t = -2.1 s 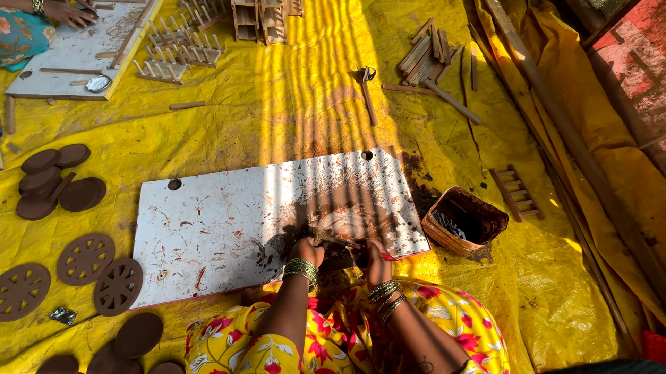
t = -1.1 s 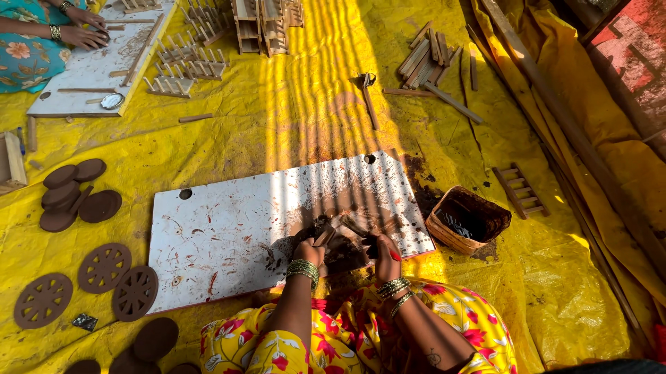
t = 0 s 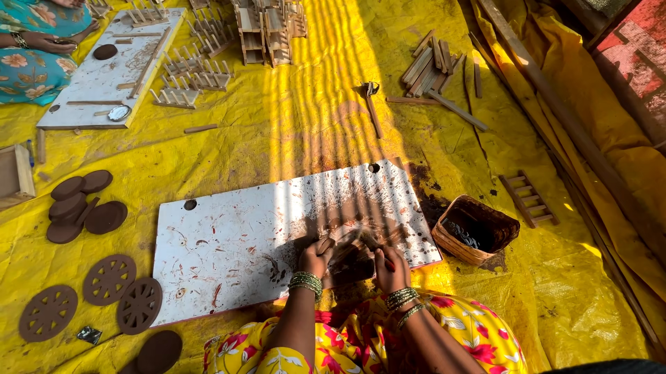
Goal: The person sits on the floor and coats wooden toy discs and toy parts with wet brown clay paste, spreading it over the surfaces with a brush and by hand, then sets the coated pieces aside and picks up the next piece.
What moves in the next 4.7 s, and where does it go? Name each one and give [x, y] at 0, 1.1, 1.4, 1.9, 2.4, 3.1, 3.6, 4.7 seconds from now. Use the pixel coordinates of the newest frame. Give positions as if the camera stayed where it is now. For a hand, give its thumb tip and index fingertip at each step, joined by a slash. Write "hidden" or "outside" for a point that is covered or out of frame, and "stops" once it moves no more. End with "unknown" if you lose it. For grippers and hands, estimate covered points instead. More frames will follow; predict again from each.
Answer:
red-handled paintbrush: [379, 252] [363, 261] [360, 263] [347, 262] [351, 259] [352, 259] [354, 256] [360, 253]
small clay-coated wooden disc: [325, 247] hidden hidden hidden [329, 238] [317, 233] [316, 233] [327, 238]
left hand: [331, 249]/[328, 241] [322, 241]/[323, 236] [319, 240]/[321, 241] [312, 233]/[320, 237] [315, 233]/[328, 233] [304, 228]/[312, 224] [302, 225]/[316, 218] [312, 231]/[321, 224]
right hand: [376, 251]/[375, 254] [370, 257]/[360, 258] [367, 259]/[357, 257] [355, 262]/[349, 260] [361, 271]/[353, 254] [362, 269]/[356, 257] [364, 267]/[358, 254] [365, 265]/[360, 250]

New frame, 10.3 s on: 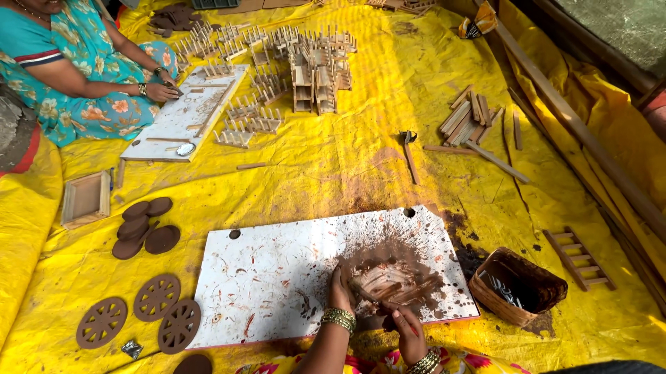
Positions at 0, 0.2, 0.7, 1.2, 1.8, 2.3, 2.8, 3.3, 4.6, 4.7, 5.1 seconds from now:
red-handled paintbrush: [377, 301] [380, 299] [385, 305] [387, 319] [399, 299] [389, 316] [385, 310] [396, 301] [397, 304] [385, 312] [386, 314]
small clay-coated wooden disc: [347, 280] [350, 281] [351, 281] [359, 278] [370, 286] [363, 278] [353, 274] [366, 285] [371, 287] [356, 280] [360, 283]
left hand: [336, 265]/[337, 263] [340, 265]/[339, 266] [340, 264]/[343, 267] [346, 265]/[355, 268] [358, 266]/[368, 267] [349, 265]/[358, 266] [344, 263]/[354, 266] [356, 267]/[362, 278] [359, 270]/[369, 270] [342, 267]/[353, 268] [347, 269]/[356, 274]
right hand: [396, 312]/[384, 304] [397, 309]/[387, 300] [399, 317]/[390, 308] [400, 329]/[394, 316] [405, 317]/[399, 303] [400, 326]/[395, 311] [401, 324]/[394, 312] [405, 316]/[399, 302] [401, 318]/[398, 303] [394, 329]/[391, 313] [395, 329]/[390, 315]

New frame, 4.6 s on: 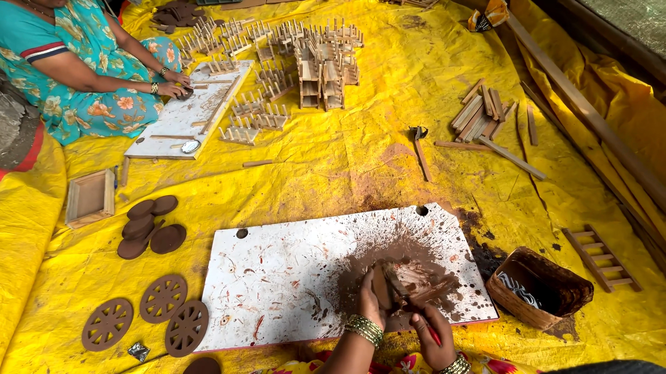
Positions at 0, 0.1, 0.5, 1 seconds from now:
red-handled paintbrush: [408, 304] [396, 312] [397, 314] [393, 319]
small clay-coated wooden disc: [381, 287] [365, 279] [369, 283] [356, 276]
left hand: [368, 269]/[378, 269] [351, 266]/[362, 267] [356, 269]/[364, 273] [343, 266]/[357, 269]
right hand: [412, 318]/[408, 303] [405, 330]/[402, 313] stops

